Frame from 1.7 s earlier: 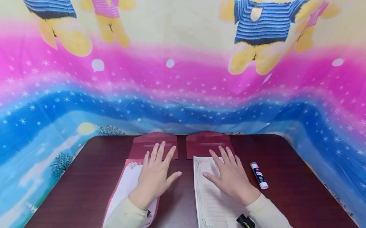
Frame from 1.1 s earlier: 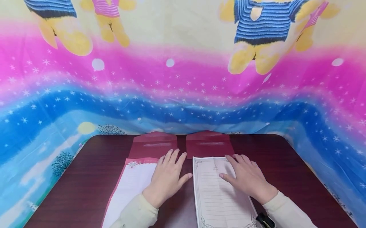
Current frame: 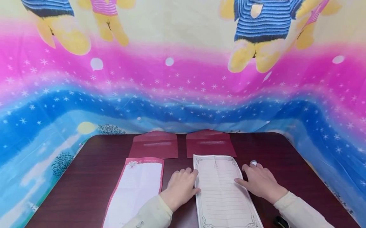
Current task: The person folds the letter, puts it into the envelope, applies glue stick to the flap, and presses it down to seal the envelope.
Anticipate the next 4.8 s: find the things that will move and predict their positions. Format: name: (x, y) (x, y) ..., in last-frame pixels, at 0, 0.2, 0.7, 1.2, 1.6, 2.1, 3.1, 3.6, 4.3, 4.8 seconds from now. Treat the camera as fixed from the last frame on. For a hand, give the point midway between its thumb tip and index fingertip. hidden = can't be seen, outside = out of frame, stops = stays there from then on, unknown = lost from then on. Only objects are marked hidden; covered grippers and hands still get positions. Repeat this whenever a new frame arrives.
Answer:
cream letter paper with ornate border: (223, 191) (223, 190) (222, 191) (222, 189) (222, 183) (225, 177) (218, 169) (226, 185) (226, 197) (226, 204)
left hand: (199, 185) (201, 188) (200, 191) (200, 191) (197, 179) (195, 164) (199, 169) (200, 173) (200, 185) (210, 193)
right hand: (242, 178) (244, 182) (242, 183) (240, 182) (239, 177) (242, 171) (238, 167) (244, 167) (237, 168) (225, 165)

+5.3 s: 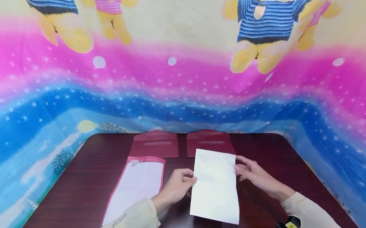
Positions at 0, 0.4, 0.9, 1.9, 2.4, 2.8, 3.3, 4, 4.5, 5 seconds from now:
cream letter paper with ornate border: (215, 184) (212, 180) (215, 180) (220, 191) (220, 202) (224, 205) (218, 190) (218, 187) (225, 177) (224, 176)
left hand: (200, 180) (197, 177) (201, 177) (203, 183) (208, 189) (214, 210) (213, 195) (211, 194) (196, 159) (190, 154)
right hand: (235, 162) (231, 177) (231, 178) (233, 177) (228, 181) (224, 174) (226, 179) (225, 180) (231, 171) (230, 171)

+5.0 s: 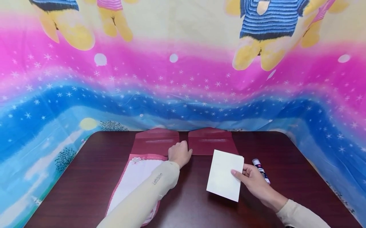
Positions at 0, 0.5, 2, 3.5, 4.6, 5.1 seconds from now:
cream letter paper with ornate border: (225, 175) (225, 175) (224, 174) (228, 171) (230, 169) (235, 170)
dark red envelope: (211, 142) (211, 142) (212, 145) (205, 157) (208, 167) (209, 169)
left hand: (191, 152) (195, 154) (193, 151) (192, 148) (199, 157) (199, 160)
right hand: (232, 170) (232, 168) (231, 168) (236, 165) (237, 161) (240, 161)

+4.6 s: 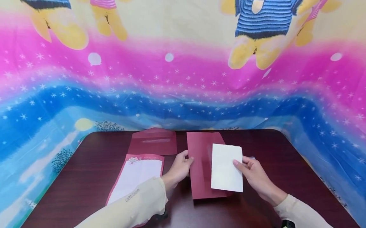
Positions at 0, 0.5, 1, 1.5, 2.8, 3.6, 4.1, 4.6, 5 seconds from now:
dark red envelope: (205, 165) (206, 168) (207, 169) (210, 170) (208, 171) (210, 172) stops
left hand: (196, 156) (196, 159) (197, 158) (201, 160) (199, 165) stops
right hand: (234, 160) (237, 159) (238, 163) (238, 163) (237, 165) (233, 164) stops

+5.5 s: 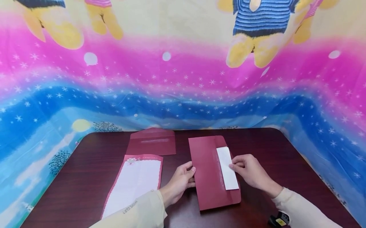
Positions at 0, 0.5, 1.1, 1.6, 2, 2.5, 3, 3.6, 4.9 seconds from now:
cream letter paper with ornate border: (226, 168) (225, 166) (228, 177) (225, 170) (219, 168) (213, 162) (211, 157) (209, 150) (210, 150)
dark red envelope: (211, 172) (212, 170) (216, 174) (216, 171) (212, 171) (206, 169) (205, 164) (203, 158) (208, 159)
left hand: (196, 166) (198, 165) (202, 167) (202, 167) (202, 168) (198, 167) (196, 164) (198, 161) (182, 164)
right hand: (231, 167) (227, 166) (223, 168) (226, 165) (233, 156) (235, 155) (234, 159) (232, 161) (236, 159)

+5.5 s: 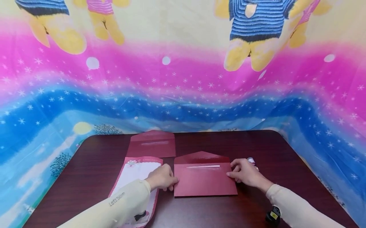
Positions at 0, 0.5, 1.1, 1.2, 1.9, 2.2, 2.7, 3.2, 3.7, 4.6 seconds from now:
glue stick: (252, 163) (252, 163) (252, 163) (252, 163) (252, 163) (252, 163) (253, 169) (245, 163) (230, 166) (202, 184)
left hand: (177, 185) (177, 185) (177, 183) (177, 183) (190, 177) (197, 182) (203, 193) (201, 194) (197, 182) (201, 187)
right hand: (230, 172) (228, 174) (227, 173) (228, 172) (248, 164) (257, 169) (258, 175) (249, 169) (235, 172) (203, 188)

